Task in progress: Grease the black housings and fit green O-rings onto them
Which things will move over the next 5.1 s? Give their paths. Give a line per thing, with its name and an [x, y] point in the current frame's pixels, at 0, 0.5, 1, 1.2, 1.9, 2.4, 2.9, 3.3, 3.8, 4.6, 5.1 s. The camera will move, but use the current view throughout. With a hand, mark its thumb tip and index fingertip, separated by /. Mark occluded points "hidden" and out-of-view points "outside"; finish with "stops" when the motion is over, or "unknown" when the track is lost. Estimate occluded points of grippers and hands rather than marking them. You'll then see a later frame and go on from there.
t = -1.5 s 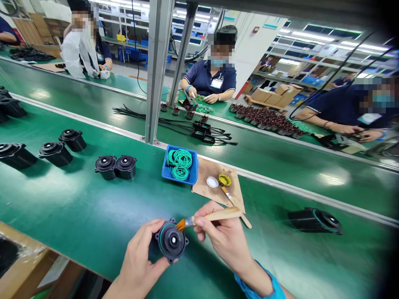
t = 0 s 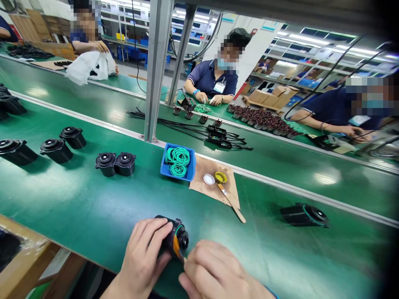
wooden-handled brush with orange bristles: [182, 256] [186, 251] [206, 238] [219, 230] [277, 181] [188, 146] [190, 197] [199, 234] [198, 248] [215, 227] [201, 218]
black round housing: [173, 237] [168, 233] [177, 243] [191, 237] [287, 209] stops
black round housing: [125, 164] [125, 164] [125, 164] [125, 164] [139, 181] [169, 222] [170, 224] [170, 224] [170, 223] [168, 223] [168, 225]
left hand: [167, 244]/[171, 225] [162, 237]/[166, 220] [173, 261]/[165, 219] [175, 254]/[172, 208] [143, 186]/[145, 165] [161, 233]/[162, 203] [170, 238]/[164, 210] [167, 240]/[163, 227] [158, 233]/[168, 241] [170, 234]/[162, 210] [172, 239]/[162, 213]
right hand: [185, 262]/[189, 281] [191, 261]/[195, 277] [177, 287]/[198, 249] [192, 262]/[215, 242] [250, 181]/[256, 187] [175, 150]/[177, 147] [176, 208]/[188, 209] [180, 242]/[178, 226] [184, 246]/[184, 260] [213, 206]/[202, 225] [194, 202]/[195, 217]

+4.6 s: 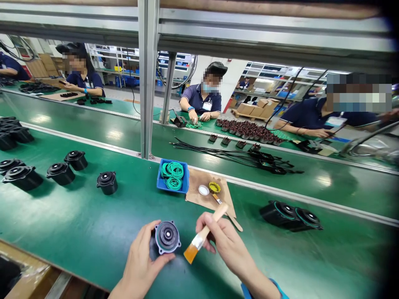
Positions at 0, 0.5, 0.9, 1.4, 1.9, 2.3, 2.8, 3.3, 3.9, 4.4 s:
wooden-handled brush with orange bristles: [206, 233] [195, 227] [197, 220] [202, 223] [209, 228] [200, 232] [189, 259] [169, 264] [204, 255] [195, 237]
black round housing: [167, 237] [167, 239] [170, 249] [169, 245] [163, 246] [164, 244] [160, 243] [161, 241] [164, 247] [167, 251]
green rubber O-ring: [167, 238] [167, 240] [171, 249] [169, 246] [165, 248] [167, 247] [165, 247] [164, 241] [167, 246] [171, 254]
left hand: [170, 249]/[161, 223] [171, 254]/[161, 227] [178, 262]/[167, 233] [171, 263]/[172, 236] [163, 252]/[158, 236] [153, 248]/[158, 238] [155, 252]/[158, 236] [151, 247]/[154, 233] [166, 258]/[161, 233] [165, 256]/[166, 237]
right hand: [201, 212]/[196, 234] [187, 212]/[191, 228] [189, 209]/[190, 228] unknown

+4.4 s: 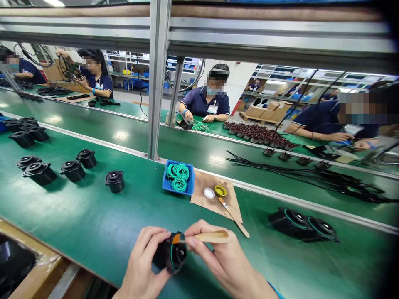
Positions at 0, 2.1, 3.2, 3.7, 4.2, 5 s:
wooden-handled brush with orange bristles: [201, 238] [328, 220] outside hidden hidden [200, 170]
black round housing: [171, 252] [325, 217] stops
black round housing: [115, 181] [115, 181] [115, 181] [115, 181] [159, 222] [181, 235]
right hand: [187, 236]/[185, 251] [284, 207]/[299, 207] outside unknown

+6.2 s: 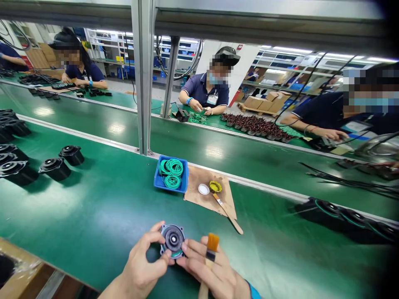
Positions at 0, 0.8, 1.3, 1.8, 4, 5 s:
wooden-handled brush with orange bristles: [208, 264] [223, 221] [236, 181] [232, 180] [256, 197] [207, 228]
left hand: [161, 248]/[162, 242] [174, 257]/[162, 222] stops
right hand: [195, 269]/[180, 260] [227, 205]/[209, 218] [230, 174]/[230, 179] [224, 177]/[225, 182] [253, 193]/[237, 194] [203, 219]/[200, 229]

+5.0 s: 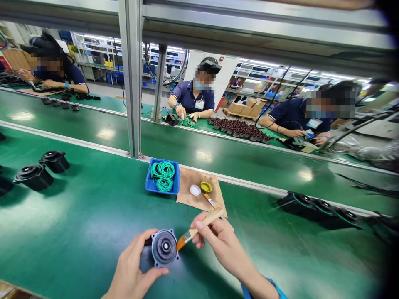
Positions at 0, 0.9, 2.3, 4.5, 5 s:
wooden-handled brush with orange bristles: [199, 228] [204, 234] [201, 278] hidden hidden
black round housing: [55, 161] [55, 161] [55, 161] [96, 180] [110, 186]
black round housing: [34, 177] [34, 177] [34, 177] [78, 204] [96, 210]
green rubber O-ring: [165, 248] [168, 258] [166, 253] hidden hidden
left hand: [168, 268]/[158, 235] [154, 257]/[160, 247] [166, 272]/[159, 238] [95, 182]/[94, 162] outside
right hand: [195, 219]/[192, 230] [192, 230]/[192, 248] [200, 276]/[194, 286] unknown

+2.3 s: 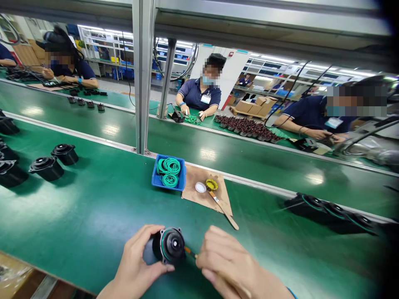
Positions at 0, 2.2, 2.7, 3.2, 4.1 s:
wooden-handled brush with orange bristles: [209, 270] hidden hidden hidden [196, 153]
black round housing: [65, 154] [101, 172] [117, 179] [130, 185] [130, 185]
black round housing: [47, 168] [92, 195] [106, 201] [119, 206] [129, 223]
black round housing: [10, 173] [10, 173] [10, 173] [57, 207] [73, 224]
black round housing: hidden outside outside [80, 188] [95, 200]
black round housing: [6, 154] [6, 154] [6, 155] [95, 176] [111, 182]
black round housing: hidden outside outside [97, 158] [124, 168]
left hand: [171, 264]/[166, 231] [104, 175]/[102, 156] [13, 134]/[10, 133] [106, 158]/[110, 156] [128, 241]/[130, 211]

